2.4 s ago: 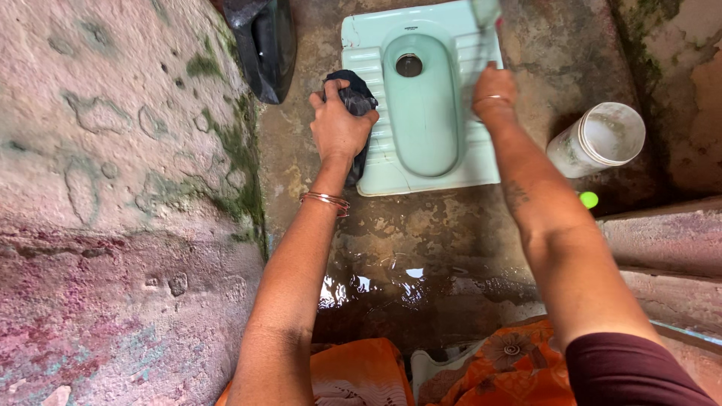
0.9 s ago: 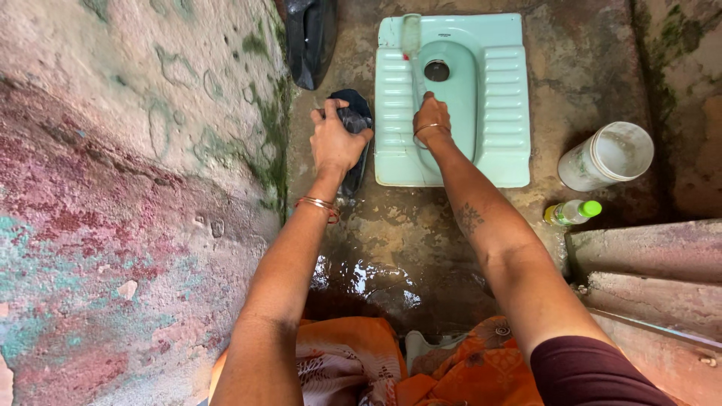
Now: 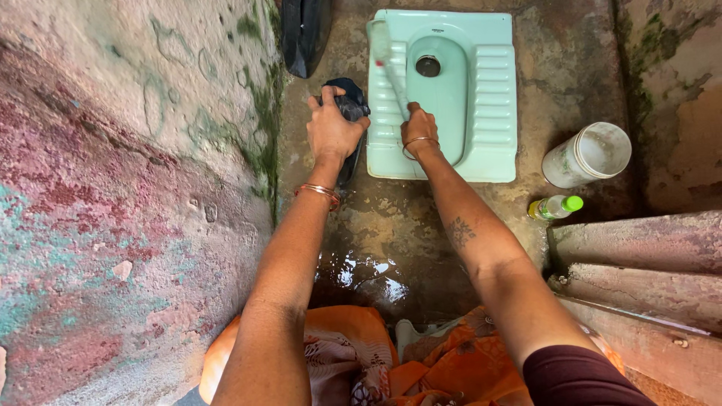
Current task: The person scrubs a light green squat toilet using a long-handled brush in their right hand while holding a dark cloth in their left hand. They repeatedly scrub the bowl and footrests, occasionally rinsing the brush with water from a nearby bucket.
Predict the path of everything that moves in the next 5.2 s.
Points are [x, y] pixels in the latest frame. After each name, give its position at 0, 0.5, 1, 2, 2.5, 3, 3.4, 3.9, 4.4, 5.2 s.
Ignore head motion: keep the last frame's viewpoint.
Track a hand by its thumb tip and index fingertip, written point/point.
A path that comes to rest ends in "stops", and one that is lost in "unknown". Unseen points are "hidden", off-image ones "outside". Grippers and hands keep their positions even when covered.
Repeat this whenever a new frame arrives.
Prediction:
light green long-handled toilet brush: [391, 77] [407, 81] [399, 93] [405, 111] [402, 121] [397, 136] [401, 144] [409, 154] [379, 172] [454, 203]
small black plastic water jug: [346, 126] [347, 128] [347, 130] [348, 132] [343, 131] [334, 148] [333, 158] [334, 160] [336, 155] [343, 156]
left hand: [367, 123]/[339, 92] [368, 123]/[340, 93] [366, 125]/[340, 93] [366, 125]/[339, 93] [363, 122]/[331, 93] [354, 141]/[318, 113] [355, 154]/[319, 125] [353, 151]/[321, 123] [357, 142]/[326, 116] [367, 156]/[324, 111]
right hand: [409, 124]/[411, 106] [415, 130]/[419, 112] [413, 145]/[417, 124] [415, 166]/[421, 144] [412, 176]/[417, 156] [416, 187]/[421, 169] [411, 192]/[415, 173] [413, 207]/[419, 189] [402, 226]/[404, 205] [475, 260]/[475, 237]

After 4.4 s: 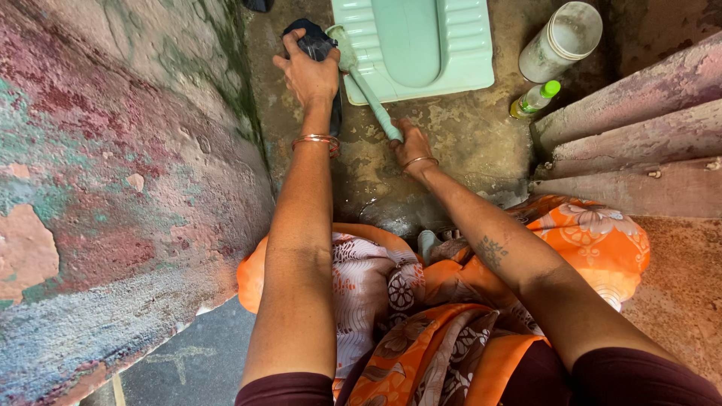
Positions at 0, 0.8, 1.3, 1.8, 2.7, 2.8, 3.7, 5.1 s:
light green long-handled toilet brush: [363, 88] [442, 102] [485, 74] [485, 65] [501, 62] [485, 64] [487, 62] [483, 72]
small black plastic water jug: [318, 71] [325, 70] [348, 61] [355, 59] [354, 54] stops
left hand: [335, 52]/[299, 31] [348, 66]/[296, 24] [363, 64]/[336, 18] [365, 59]/[339, 17] [365, 55]/[338, 15] stops
right hand: [396, 137]/[395, 116] [472, 153]/[468, 131] [506, 128]/[509, 110] [500, 119]/[506, 98] [496, 123]/[511, 98] [500, 124]/[508, 103] [484, 131]/[495, 130] [483, 151]/[498, 134]

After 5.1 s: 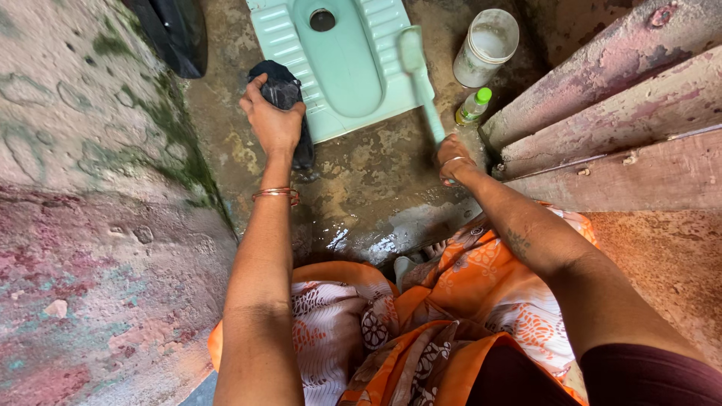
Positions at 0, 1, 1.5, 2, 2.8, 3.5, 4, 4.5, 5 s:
light green long-handled toilet brush: [424, 90] [414, 113] [440, 78] [411, 83] [431, 67] [423, 59] [410, 56] [408, 51] [417, 43]
right hand: [442, 165]/[453, 146] [436, 169]/[449, 160] [451, 132]/[459, 112] [448, 139]/[438, 107] [455, 135]/[452, 96] [449, 125]/[441, 89] [440, 111]/[432, 78] [432, 114]/[434, 75] [436, 105]/[437, 71]

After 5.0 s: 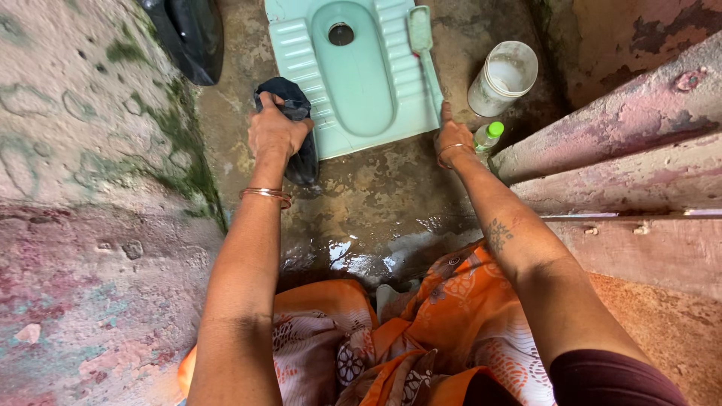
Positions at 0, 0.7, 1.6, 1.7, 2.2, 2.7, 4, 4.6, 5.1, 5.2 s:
light green long-handled toilet brush: [429, 68] [422, 65] [417, 57] [419, 59] [404, 64] [422, 47] [415, 36] [413, 34] [391, 33] [400, 27]
left hand: [311, 125]/[276, 101] [312, 118]/[271, 96] [312, 119]/[273, 102] [312, 118]/[271, 101] [309, 119]/[267, 104] [308, 112]/[265, 97] [309, 111]/[269, 95] stops
right hand: [442, 132]/[446, 98] [441, 132]/[445, 95] [442, 128]/[443, 91] [437, 128]/[440, 89] [433, 131]/[433, 94] [435, 123]/[440, 86] [429, 109]/[433, 72] [429, 105]/[434, 70] [420, 99]/[419, 64] [420, 90]/[423, 53]

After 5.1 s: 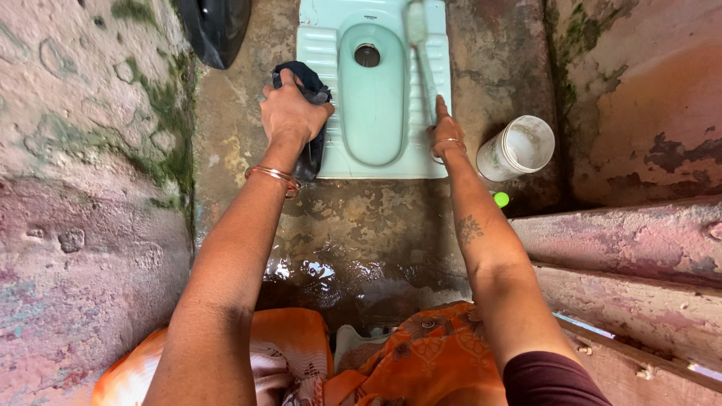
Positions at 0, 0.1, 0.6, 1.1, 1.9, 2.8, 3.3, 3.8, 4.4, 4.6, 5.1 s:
light green long-handled toilet brush: [424, 61] [434, 58] [431, 35] [446, 71] [445, 161] [450, 189] [433, 167] [437, 163] [370, 192] [347, 145] [347, 140]
small black plastic water jug: [306, 116] [306, 115] [307, 115] [290, 147] [290, 147] [290, 147] [308, 126] [297, 122] [251, 153] [270, 136] [266, 123]
left hand: [332, 112]/[293, 84] [331, 111]/[294, 83] [336, 112]/[297, 83] [262, 85]/[204, 21] outside outside/[112, 358] [323, 150]/[280, 119] [309, 107]/[289, 124] [267, 128]/[223, 99] [294, 93]/[253, 65] [285, 95]/[244, 79]
right hand: [434, 132]/[442, 98] [436, 124]/[449, 89] [429, 76]/[435, 68] [459, 122]/[463, 110] [457, 210]/[460, 193] [454, 239]/[457, 220] [461, 210]/[459, 190] [462, 211]/[463, 185] [409, 236]/[399, 211] [383, 189]/[380, 165] [383, 189]/[376, 168]

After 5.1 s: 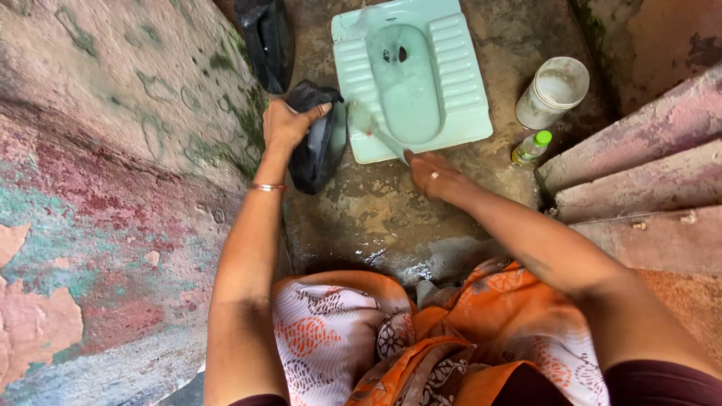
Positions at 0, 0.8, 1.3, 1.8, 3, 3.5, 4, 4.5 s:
light green long-handled toilet brush: [382, 136] [360, 59] [445, 18] [412, 26] [464, 10] [365, 36] [457, 13] [359, 40]
small black plastic water jug: [317, 135] [326, 118] [322, 99] stops
left hand: [327, 110]/[295, 107] [336, 107]/[312, 85] [337, 90]/[314, 70] stops
right hand: [421, 170]/[411, 155] [388, 87]/[382, 73] [446, 49]/[451, 46] [432, 53]/[430, 44] [458, 50]/[468, 39] [386, 62]/[386, 47] [458, 44]/[465, 34] [384, 63]/[383, 51]

